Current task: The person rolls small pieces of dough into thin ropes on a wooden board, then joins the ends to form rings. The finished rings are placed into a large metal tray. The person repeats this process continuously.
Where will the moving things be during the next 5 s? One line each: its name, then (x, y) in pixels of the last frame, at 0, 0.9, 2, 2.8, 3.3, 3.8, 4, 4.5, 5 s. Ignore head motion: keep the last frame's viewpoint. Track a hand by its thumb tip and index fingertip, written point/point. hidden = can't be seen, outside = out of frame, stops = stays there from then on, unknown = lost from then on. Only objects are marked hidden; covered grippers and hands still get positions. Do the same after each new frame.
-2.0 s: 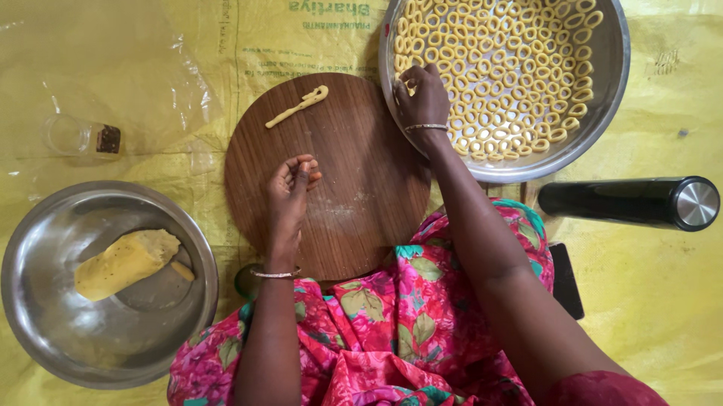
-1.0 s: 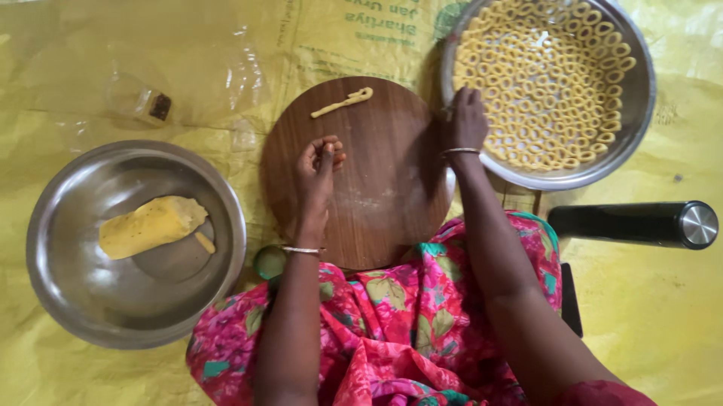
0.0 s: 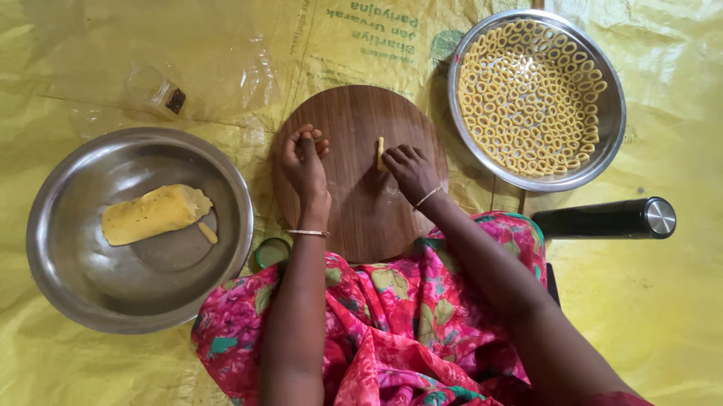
small yellow dough rope: (381, 153) hidden hidden hidden hidden hidden (378, 174) hidden hidden
left hand: (307, 133)/(311, 127) (311, 130)/(315, 125) (319, 130)/(324, 126) (310, 129)/(315, 124) (314, 126)/(319, 122) (316, 128)/(321, 124) (312, 130)/(317, 126) (322, 131)/(326, 126) (327, 130)/(331, 125)
right hand: (396, 169)/(384, 154) (335, 134)/(335, 99) (367, 181)/(360, 171) (348, 140)/(363, 105) (355, 105)/(366, 76) (367, 180)/(359, 166) (392, 180)/(379, 171) (341, 124)/(351, 89) (349, 164)/(348, 131)

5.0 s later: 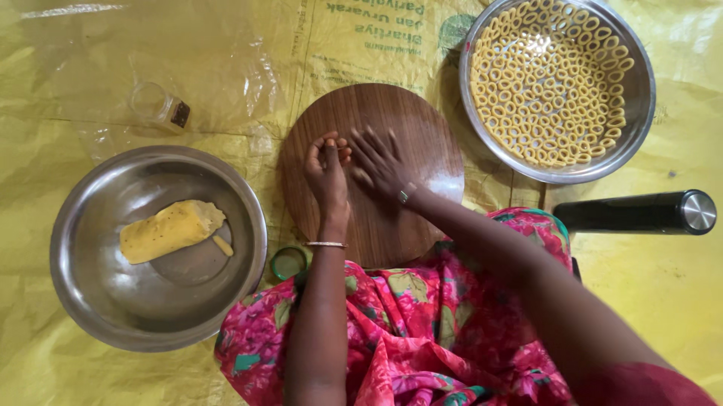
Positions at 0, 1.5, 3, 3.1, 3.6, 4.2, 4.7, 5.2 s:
left hand: (330, 141)/(334, 135) (336, 140)/(340, 135) (340, 140)/(346, 136) (338, 139)/(345, 135) (340, 138)/(345, 134) stops
right hand: (356, 172)/(352, 139) (357, 179)/(369, 143) (359, 146)/(366, 112) (353, 129)/(366, 96) (386, 176)/(377, 166) (376, 107)/(390, 76) (369, 171)/(378, 132) (373, 213)/(364, 188)

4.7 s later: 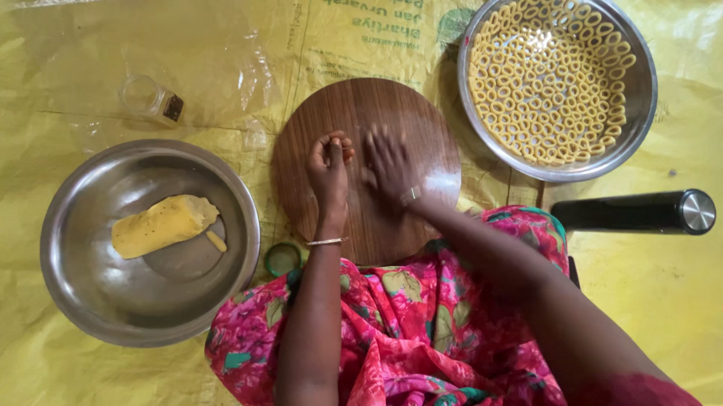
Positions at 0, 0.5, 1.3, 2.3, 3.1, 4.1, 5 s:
small yellow dough rope: hidden hidden hidden hidden (366, 165) (375, 178) (394, 159)
right hand: (361, 172)/(371, 133) (365, 215)/(356, 189) (351, 118)/(371, 86) (348, 204)/(361, 165) (370, 192)/(378, 151) (362, 220)/(362, 183) (411, 158)/(402, 153)

